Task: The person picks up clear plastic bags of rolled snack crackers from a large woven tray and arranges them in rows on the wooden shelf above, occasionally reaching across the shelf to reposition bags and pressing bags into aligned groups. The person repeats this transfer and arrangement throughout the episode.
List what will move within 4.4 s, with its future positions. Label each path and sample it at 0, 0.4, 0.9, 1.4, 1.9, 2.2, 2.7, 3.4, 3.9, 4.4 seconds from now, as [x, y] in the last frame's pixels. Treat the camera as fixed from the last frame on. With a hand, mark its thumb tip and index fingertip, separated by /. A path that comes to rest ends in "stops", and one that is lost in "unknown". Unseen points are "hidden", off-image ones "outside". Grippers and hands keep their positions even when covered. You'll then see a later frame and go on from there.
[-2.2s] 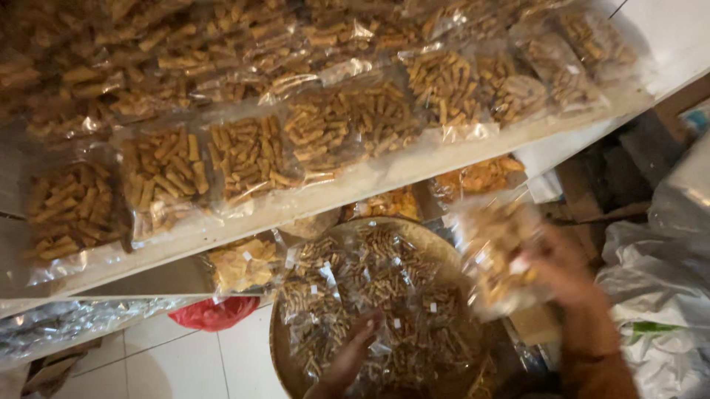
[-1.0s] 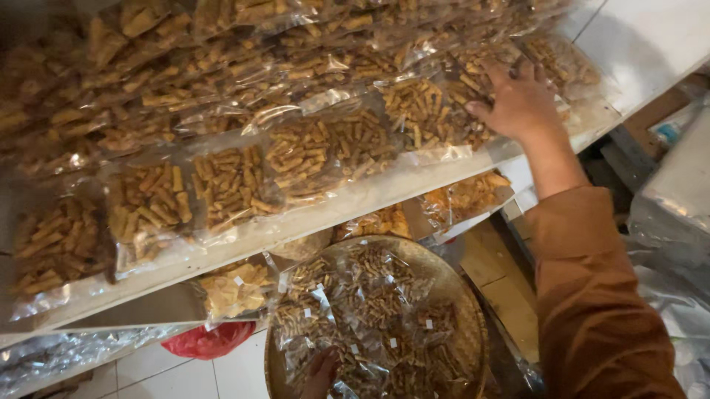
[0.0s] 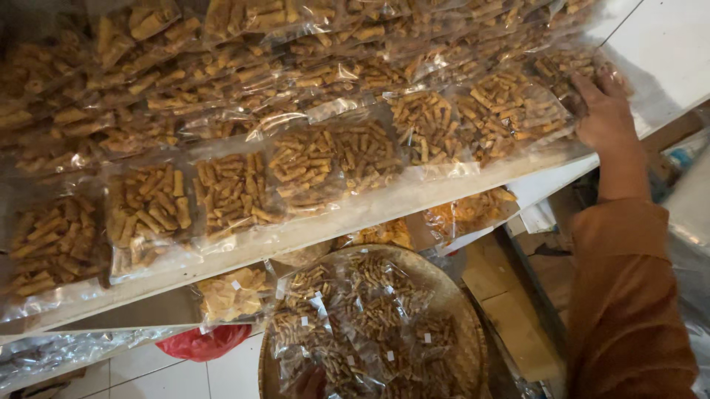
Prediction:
clear bag of rolled crackers: [513, 103] [504, 101] [503, 101] [507, 99] [509, 101] [512, 106] [512, 103] [517, 97] [540, 95] hidden
left hand: [326, 355]/[326, 352] [326, 355]/[327, 353] [327, 354]/[327, 352] [328, 349]/[329, 349] [329, 347]/[330, 348] [331, 342]/[332, 344] [329, 345]/[331, 348] [327, 343]/[330, 347] [320, 369]/[323, 367] [323, 376]/[318, 367]
right hand: [576, 97]/[576, 75] [531, 152]/[525, 113] [528, 126]/[513, 104] [521, 150]/[525, 107] [569, 125]/[571, 114] [576, 137]/[581, 124] [567, 147]/[571, 142] [564, 94]/[577, 91] [582, 150]/[584, 144] [388, 372]/[388, 342]

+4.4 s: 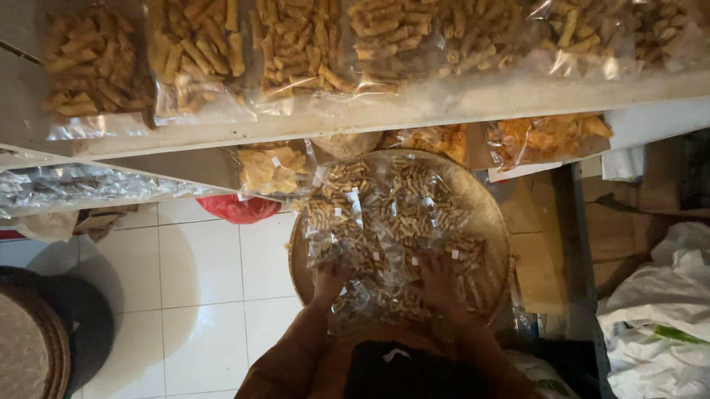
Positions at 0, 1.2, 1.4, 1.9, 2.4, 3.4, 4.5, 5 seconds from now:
stack of clear rolled cracker bags: [353, 277] [362, 230] [375, 234] [410, 235] [387, 240] [358, 256] [344, 252] [380, 253]
left hand: [348, 264]/[344, 255] [375, 248]/[374, 241] [380, 252]/[385, 242] [379, 256]/[398, 253] [363, 245]/[382, 240] [360, 264]/[369, 266] [351, 257]/[360, 262] [361, 250]/[372, 250]
right hand: [411, 276]/[418, 250] [410, 255]/[419, 234] [405, 256]/[399, 247] [428, 250]/[429, 239] [397, 263]/[400, 259] [457, 252]/[477, 248] [448, 257]/[462, 244] [405, 253]/[421, 236]

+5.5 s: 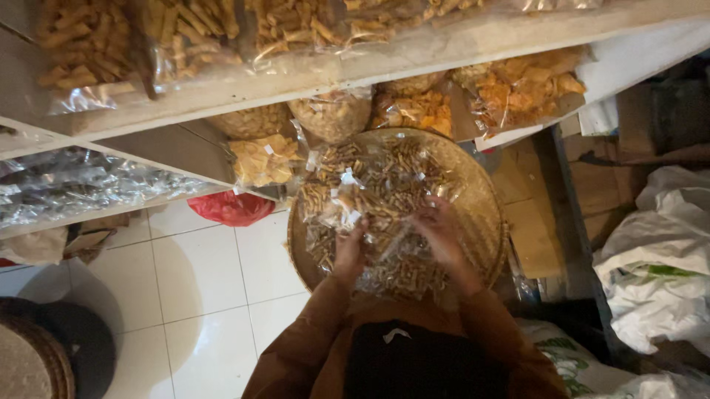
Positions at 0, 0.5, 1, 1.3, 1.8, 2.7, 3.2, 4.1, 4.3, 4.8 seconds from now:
stack of clear rolled cracker bags: [366, 219] [361, 230] [356, 232] [358, 234] [353, 224] [427, 200] [467, 134] outside outside outside
clear bag of rolled crackers: hidden [413, 243] [411, 213] [409, 212] [418, 193] [432, 194] hidden hidden hidden hidden
left hand: [364, 224]/[359, 217] [346, 225]/[355, 220] [341, 229]/[349, 225] [342, 230]/[348, 226] [347, 230]/[353, 224] [415, 216]/[409, 201] [453, 160]/[385, 101] [39, 91]/outside [25, 68]/outside [95, 49]/outside
right hand: [411, 223]/[426, 203] [399, 269]/[402, 252] [413, 211]/[433, 193] [412, 224]/[421, 205] [429, 212]/[430, 195] [441, 229]/[463, 184] [488, 168]/[503, 97] [92, 26]/outside [66, 11]/outside outside

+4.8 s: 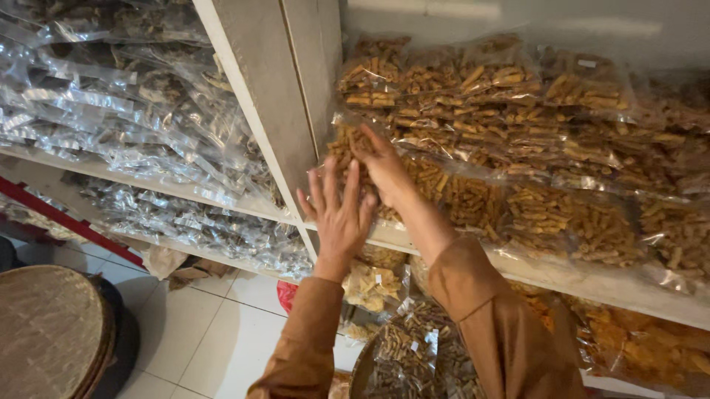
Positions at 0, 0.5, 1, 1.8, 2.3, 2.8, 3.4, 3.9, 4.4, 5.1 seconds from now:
stack of clear rolled cracker bags: [353, 150] [363, 158] [355, 166] stops
clear bag of rolled crackers: [399, 344] [399, 344] [399, 344] [399, 344] [399, 344] [393, 339] [384, 368] [369, 378] [410, 370] [421, 379]
clear bag of rolled crackers: [425, 317] [425, 317] [425, 317] [425, 317] [425, 317] [425, 317] [425, 317] [422, 326] [445, 365] [462, 360]
left hand: [368, 196]/[352, 165] [380, 191]/[361, 163] [441, 241]/[409, 186] [452, 224]/[440, 181] [447, 273]/[441, 237] [378, 398]/[380, 394] [391, 365]/[393, 357] [365, 363]/[360, 351] [420, 362]/[420, 356] [441, 389]/[442, 391]
right hand: [357, 146]/[360, 125] [470, 197]/[460, 183] [518, 365]/[508, 356] outside outside [415, 345]/[421, 343] [437, 364]/[441, 353] [441, 334]/[444, 334] [484, 365]/[485, 358] [457, 381]/[461, 364]

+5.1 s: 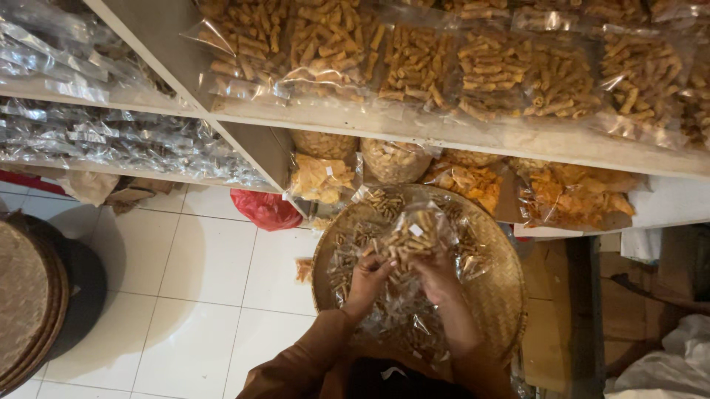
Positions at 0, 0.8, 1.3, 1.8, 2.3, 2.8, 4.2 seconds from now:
clear bag of rolled crackers: [377, 257] [379, 256] [403, 240] [398, 238] [411, 254] [414, 252] hidden
clear bag of rolled crackers: [415, 235] [439, 235] [404, 283] [405, 278] [430, 243] [429, 237] [396, 250]
left hand: [394, 264]/[396, 265] [365, 250]/[379, 253] [393, 248]/[395, 252] [390, 238]/[388, 241] [409, 269]/[397, 246] [393, 266]/[399, 261] [396, 244]/[364, 205]
right hand: [408, 254]/[413, 239] [452, 253]/[450, 236] [419, 255]/[415, 238] [407, 260]/[405, 243] [436, 240]/[433, 231] [433, 242]/[431, 224] [405, 278]/[423, 232]

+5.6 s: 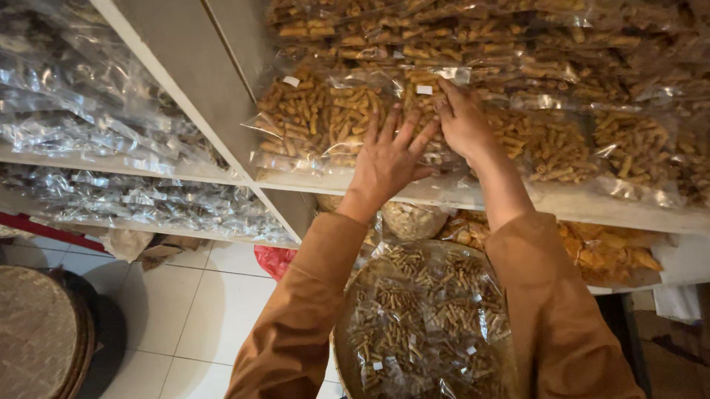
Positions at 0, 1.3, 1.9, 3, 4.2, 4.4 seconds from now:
clear bag of rolled crackers: [427, 102] [421, 137] stops
clear bag of rolled crackers: [457, 357] [453, 358] [478, 350] [450, 306] [441, 299] [420, 285]
left hand: [432, 173]/[435, 119] [385, 361]/[374, 329] [421, 341]/[419, 326] [441, 317]/[434, 308] [426, 314]/[424, 312] [422, 297]/[420, 291]
right hand: [441, 102]/[444, 81] [447, 344]/[450, 339] [488, 350]/[493, 346] [449, 328]/[458, 306] [460, 325]/[456, 320] [467, 329]/[446, 324]

